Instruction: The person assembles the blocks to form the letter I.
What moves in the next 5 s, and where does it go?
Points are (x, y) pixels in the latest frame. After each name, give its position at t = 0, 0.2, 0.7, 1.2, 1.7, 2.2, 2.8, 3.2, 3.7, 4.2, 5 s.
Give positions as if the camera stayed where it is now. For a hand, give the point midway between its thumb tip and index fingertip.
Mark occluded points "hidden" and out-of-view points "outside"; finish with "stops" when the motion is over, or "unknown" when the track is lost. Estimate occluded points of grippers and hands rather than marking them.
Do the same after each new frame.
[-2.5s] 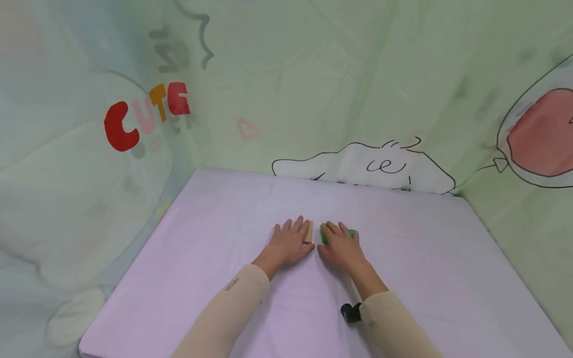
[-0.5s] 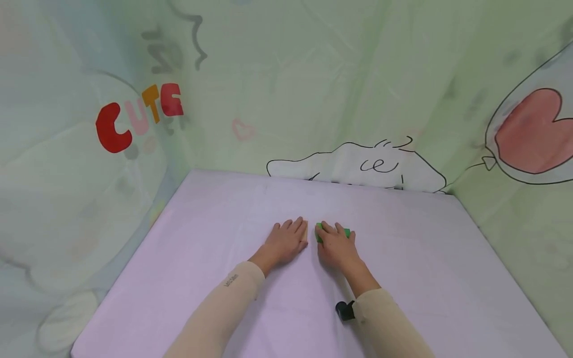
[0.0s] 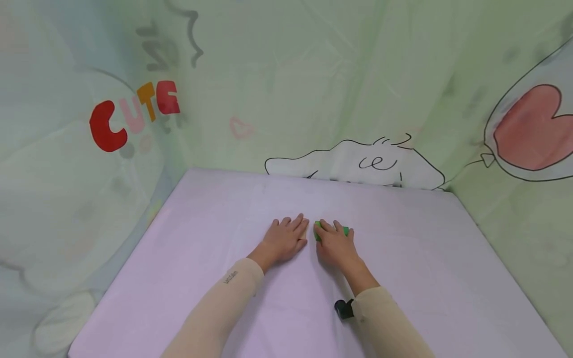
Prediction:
natural wood rectangular block: (304, 232) (304, 233) (305, 234) (304, 238) (308, 245) (310, 255) (311, 262) (317, 266) (320, 266) stops
left hand: (321, 229) (320, 229) (320, 231) (322, 236) (326, 242) (329, 253) (331, 261) (336, 267) (338, 267) stops

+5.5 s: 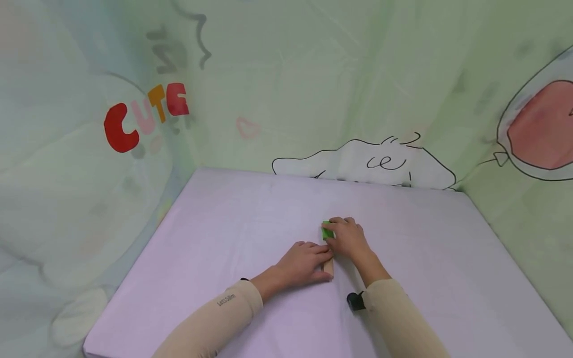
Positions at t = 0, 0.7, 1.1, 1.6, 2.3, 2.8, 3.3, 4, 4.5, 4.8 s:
light green rectangular block: (328, 232) (327, 232) (327, 231) (328, 232) (331, 236) (334, 240) (333, 250) (333, 265) (333, 280) (332, 287)
right hand: (338, 231) (338, 230) (339, 229) (339, 230) (341, 235) (344, 240) (343, 252) (343, 268) (342, 280) (342, 287)

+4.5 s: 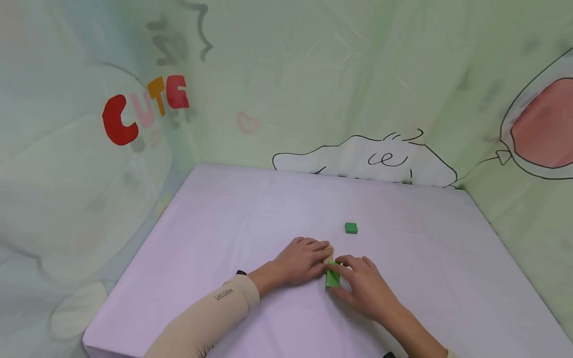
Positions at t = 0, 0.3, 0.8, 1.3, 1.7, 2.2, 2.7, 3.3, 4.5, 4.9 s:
light green rectangular block: (333, 276) (331, 284) (327, 287) stops
right hand: (342, 277) (341, 284) (337, 290) stops

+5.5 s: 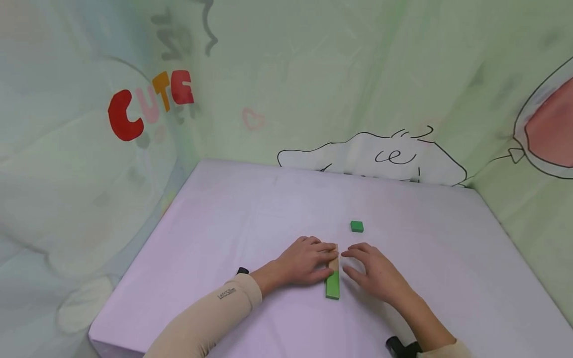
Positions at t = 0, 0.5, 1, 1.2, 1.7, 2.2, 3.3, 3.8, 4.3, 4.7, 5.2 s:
small dark green square block: (356, 227) (356, 227) (357, 226) (357, 226) (355, 225) (350, 221) (332, 230) stops
right hand: (356, 263) (367, 229) (367, 225) (367, 225) (366, 224) (360, 220) (341, 229) (341, 231) (342, 232) (343, 230) (349, 235)

